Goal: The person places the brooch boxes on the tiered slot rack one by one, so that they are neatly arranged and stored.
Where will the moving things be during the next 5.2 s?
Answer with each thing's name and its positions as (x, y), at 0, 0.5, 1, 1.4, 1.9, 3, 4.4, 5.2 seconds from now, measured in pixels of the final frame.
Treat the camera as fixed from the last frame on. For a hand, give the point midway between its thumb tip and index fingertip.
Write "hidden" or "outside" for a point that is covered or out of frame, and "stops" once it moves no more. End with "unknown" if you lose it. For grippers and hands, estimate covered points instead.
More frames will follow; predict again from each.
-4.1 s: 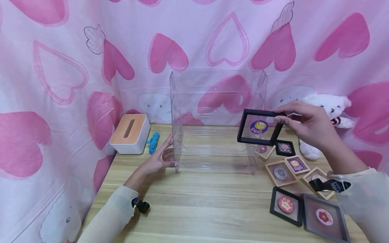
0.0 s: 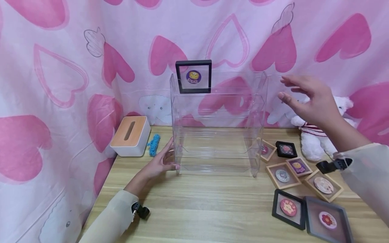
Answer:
gray brooch box with red flower badge: (328, 220) (328, 220) (328, 220) (328, 220) (328, 220) (329, 217) (290, 150) (280, 111)
right hand: (282, 86) (293, 125) (294, 160) (300, 182) (308, 202) (320, 198) (310, 141) (303, 98)

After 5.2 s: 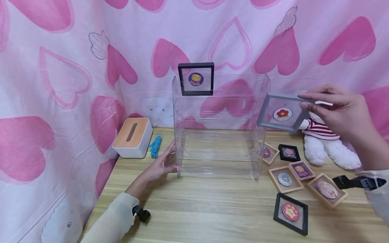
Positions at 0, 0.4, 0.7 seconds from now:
gray brooch box with red flower badge: (282, 113) (269, 92) (256, 76)
right hand: (306, 101) (291, 77) (278, 58)

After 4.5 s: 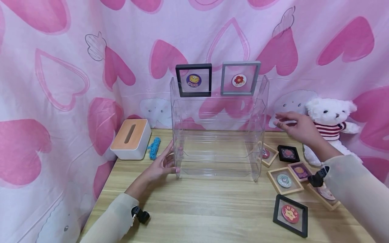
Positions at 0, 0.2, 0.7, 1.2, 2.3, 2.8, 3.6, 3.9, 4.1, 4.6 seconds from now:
wooden brooch box with red and green badge: (266, 155) (266, 155) (266, 155) (266, 155) (268, 148) (279, 134) (291, 106) (271, 100) (258, 95) (241, 97)
right hand: (278, 119) (277, 130) (276, 150) (274, 152) (277, 142) (294, 128) (310, 97) (290, 89) (276, 85) (256, 89)

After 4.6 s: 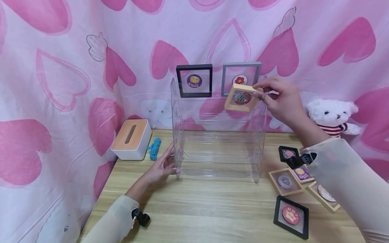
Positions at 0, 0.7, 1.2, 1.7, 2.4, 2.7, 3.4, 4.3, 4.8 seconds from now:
wooden brooch box with red and green badge: (242, 98) (239, 107) (240, 107) stops
wooden brooch box with pale green badge: (285, 182) (285, 182) (285, 182) (285, 182) (285, 182) (285, 182) (286, 182) (284, 178) (283, 172)
right hand: (256, 90) (251, 99) (252, 97) (265, 98) (286, 127) (286, 148) (287, 171) (287, 168) (291, 163)

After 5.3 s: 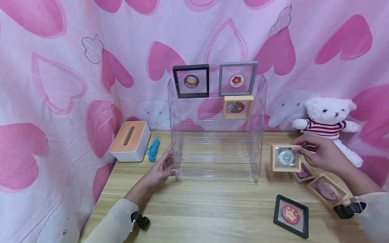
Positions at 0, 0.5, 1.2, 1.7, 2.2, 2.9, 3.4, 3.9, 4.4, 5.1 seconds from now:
wooden brooch box with pale green badge: (286, 158) (279, 145) (251, 125) (222, 113) (202, 103) (194, 109) stops
right hand: (298, 150) (294, 138) (266, 118) (232, 104) (208, 96) (200, 103) (201, 99) (224, 91) (257, 91) (282, 116)

